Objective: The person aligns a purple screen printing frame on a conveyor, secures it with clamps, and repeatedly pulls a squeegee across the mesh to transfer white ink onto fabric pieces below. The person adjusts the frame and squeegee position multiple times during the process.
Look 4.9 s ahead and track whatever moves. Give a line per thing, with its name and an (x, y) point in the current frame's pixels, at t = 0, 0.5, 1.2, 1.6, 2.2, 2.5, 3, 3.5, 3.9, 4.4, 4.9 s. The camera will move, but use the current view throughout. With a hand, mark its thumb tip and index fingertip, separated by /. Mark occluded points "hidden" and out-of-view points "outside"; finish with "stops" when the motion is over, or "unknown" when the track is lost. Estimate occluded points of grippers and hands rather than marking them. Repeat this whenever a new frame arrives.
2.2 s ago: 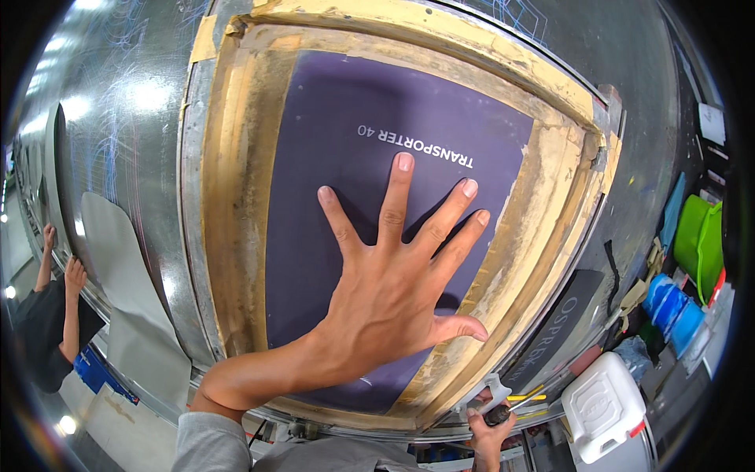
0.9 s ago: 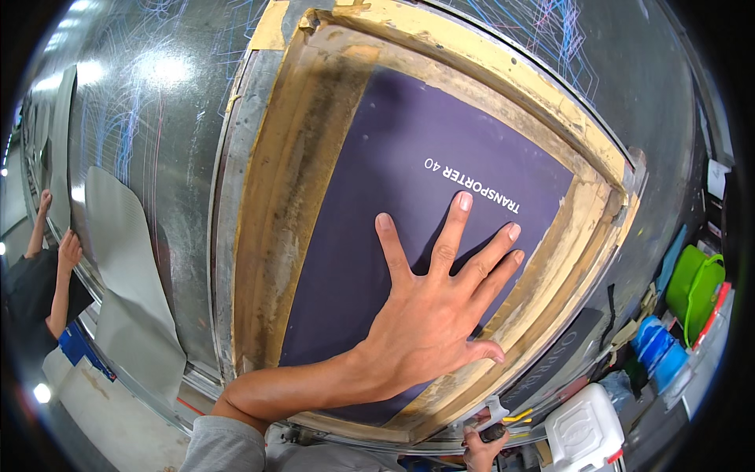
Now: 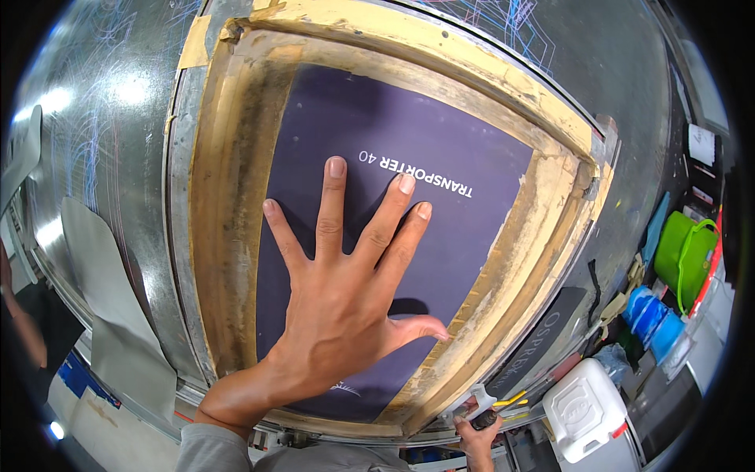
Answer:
purple screen printing frame: (383, 236) (375, 235) (360, 236) (363, 237) (376, 235) (385, 232) (378, 237) (358, 318) (355, 317) (349, 327) (345, 328)
orange-handled screwdriver: (484, 419) (481, 421) (474, 424) (475, 424) (481, 420) (486, 419) (489, 412) (503, 396) stops
left hand: (430, 337)/(415, 218) (476, 323)/(459, 216) (466, 324)/(449, 218) (469, 325)/(451, 219) (472, 324)/(463, 218) (473, 323)/(472, 216) (478, 308)/(468, 208) (318, 376)/(305, 345) (360, 413)/(333, 373) (365, 414)/(335, 372) (374, 409)/(346, 369)
right hand: (455, 420)/(472, 404) (452, 422)/(472, 405) (445, 425)/(469, 404) (441, 425)/(456, 407) (450, 422)/(466, 405) (456, 419)/(470, 403) (462, 410)/(482, 393) (476, 393)/(484, 378) stops

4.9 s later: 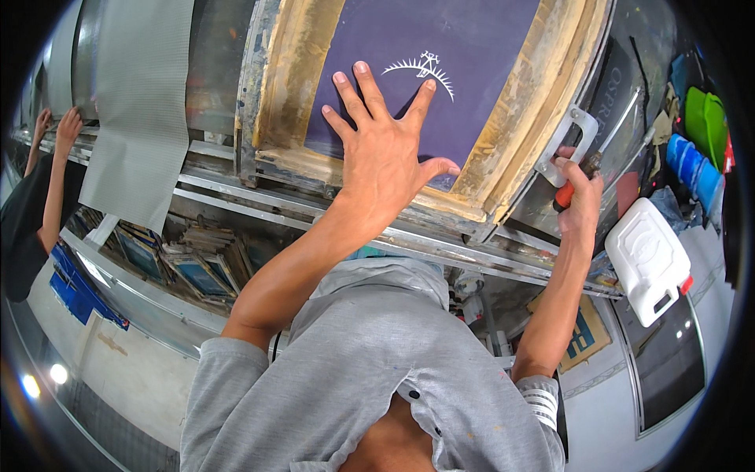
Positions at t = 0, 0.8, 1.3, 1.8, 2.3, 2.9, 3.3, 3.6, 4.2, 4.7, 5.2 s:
purple screen printing frame: (427, 47) (427, 51) (421, 61) (423, 60) (436, 28) (435, 33) (444, 15) outside outside outside outside
orange-handled screwdriver: (591, 164) (593, 169) (598, 172) (597, 171) (618, 173) (595, 138) (595, 135) (580, 152) (575, 179) (574, 188) (579, 187)
left hand: (455, 168)/(430, 83) (455, 171)/(432, 85) (451, 176)/(433, 87) (447, 176)/(432, 89) (371, 215)/(347, 143) (386, 229)/(361, 146) (379, 228)/(365, 148) (443, 56)/outside (535, 21)/outside (529, 26)/outside (536, 19)/outside
right hand: (563, 161)/(563, 150) (567, 164)/(565, 153) (569, 170)/(570, 160) (570, 169)/(572, 159) (593, 148)/(604, 139) (571, 118)/(580, 115) (566, 122)/(580, 117) (555, 138)/(567, 134) (548, 161)/(569, 152) (543, 168)/(562, 163) (550, 168)/(571, 159)

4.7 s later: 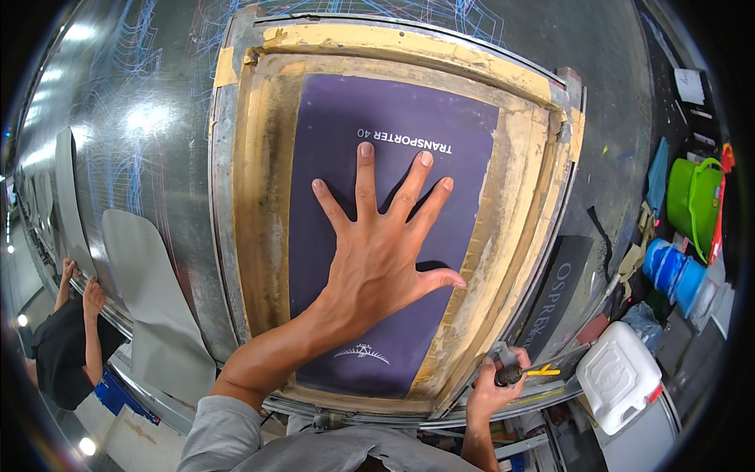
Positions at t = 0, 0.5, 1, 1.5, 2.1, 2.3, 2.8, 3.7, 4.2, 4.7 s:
purple screen printing frame: (387, 227) (384, 222) (383, 233) (372, 313) (358, 332) (355, 331) (357, 332) (362, 311) stops
orange-handled screwdriver: (514, 373) (517, 373) (513, 370) (515, 371) (515, 370) (516, 371) (516, 369) (575, 333) (575, 343) (570, 348)
yellow T-handle wrench: (544, 372) (544, 372) (544, 372) (544, 372) (544, 372) (544, 372) (544, 372) (544, 372) (544, 372) (549, 388)
left hand: (452, 286)/(442, 189) (458, 281)/(448, 185) (450, 271)/(450, 180) (374, 322)/(368, 279) (402, 407)/(394, 362) (401, 408)/(395, 363) (402, 407)/(393, 361) (300, 404)/(292, 389) (313, 376)/(322, 368) (318, 372)/(323, 368)
right hand: (486, 363)/(507, 350) (493, 361)/(515, 347) (497, 357)/(517, 344) (502, 346)/(526, 330) (505, 343)/(532, 323) (506, 344)/(532, 323) (506, 343)/(532, 322) (554, 323)/(568, 318) (547, 323)/(560, 317) (565, 337)/(562, 333)

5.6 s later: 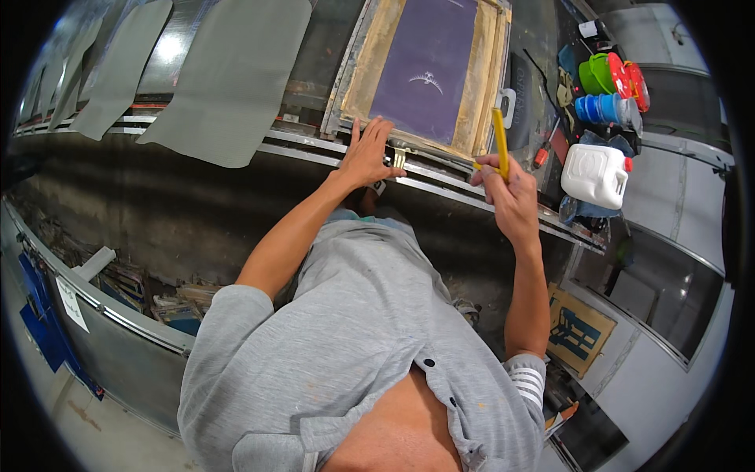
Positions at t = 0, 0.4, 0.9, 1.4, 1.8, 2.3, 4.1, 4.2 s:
yellow T-handle wrench: (500, 144) (430, 175) (464, 136) (425, 138) (430, 132) (408, 134) (489, 143) (487, 148)
left hand: (403, 173)/(392, 125) (403, 172)/(387, 115) (402, 174)/(389, 127) (408, 169)/(394, 116) (411, 166)/(394, 111) (405, 169)/(389, 114) (413, 161)/(393, 121) (412, 163)/(393, 123)
right hand: (488, 169)/(481, 164) (443, 159)/(443, 154) (443, 139)/(459, 110) (454, 139)/(459, 119) (457, 140)/(434, 127) (416, 135)/(437, 127) (474, 134)/(464, 137) (474, 136)/(469, 131)

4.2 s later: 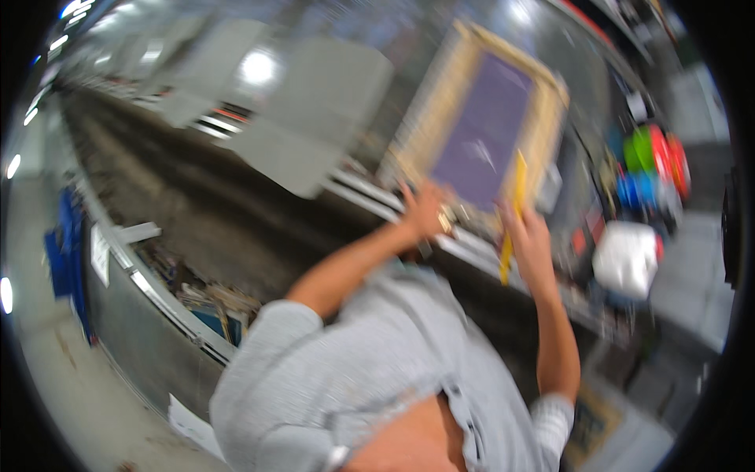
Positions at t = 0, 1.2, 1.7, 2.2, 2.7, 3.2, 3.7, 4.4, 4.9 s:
yellow T-handle wrench: (513, 216) (508, 219) (522, 201) (516, 210) (511, 189) (510, 196) (510, 204) (518, 201) (504, 212)
left hand: (454, 225)/(444, 185) (452, 229)/(450, 187) (453, 228)/(451, 185) (451, 227)/(452, 185) (451, 228)/(452, 186) (449, 230)/(450, 187) (537, 144)/(529, 133) (538, 126)/(530, 116) (375, 158)/(384, 164)
right hand: (507, 206)/(505, 201) (520, 214)/(513, 199) (531, 177)/(519, 197) (519, 214)/(521, 192) (511, 194)/(518, 196) (533, 179)/(510, 202) (499, 220)/(492, 215) (498, 208)/(493, 209) (495, 226)/(491, 221)

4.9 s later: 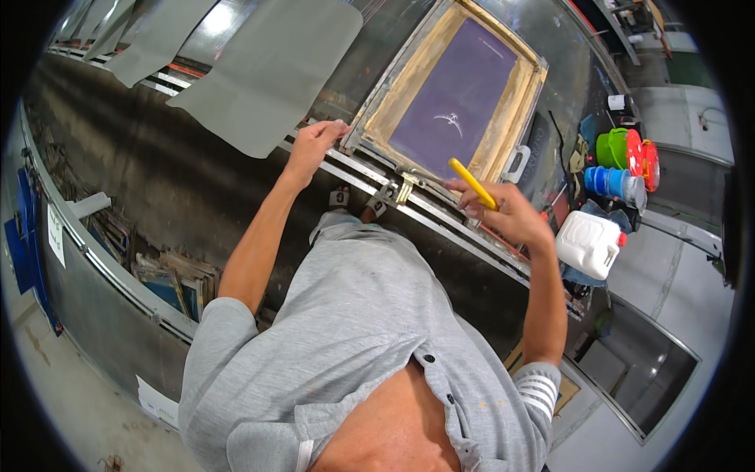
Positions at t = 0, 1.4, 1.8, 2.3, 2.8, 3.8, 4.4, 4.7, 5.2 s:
purple screen printing frame: (454, 100) (454, 100) (454, 100) (454, 100) (454, 100) (454, 100) (454, 100) (454, 100) (472, 118)
yellow T-handle wrench: (478, 189) (458, 166) (466, 172) (511, 207) (510, 186) (569, 237) (532, 180) (520, 204) (535, 216)
left hand: (340, 121)/(349, 127) (499, 127)/(487, 122) (474, 60)/(472, 53) (353, 114)/(363, 119) (534, 156)/(513, 149) (318, 104)/(323, 108) (370, 94)/(351, 78) (344, 107)/(324, 104) (373, 130)/(357, 135)
right hand: (468, 203)/(463, 197) (437, 169)/(430, 164) (452, 167)/(445, 171) (489, 204)/(486, 208) (472, 193)/(463, 193) (566, 229)/(552, 214) (514, 170)/(511, 170) (517, 189)/(517, 196) (515, 195)/(527, 193)

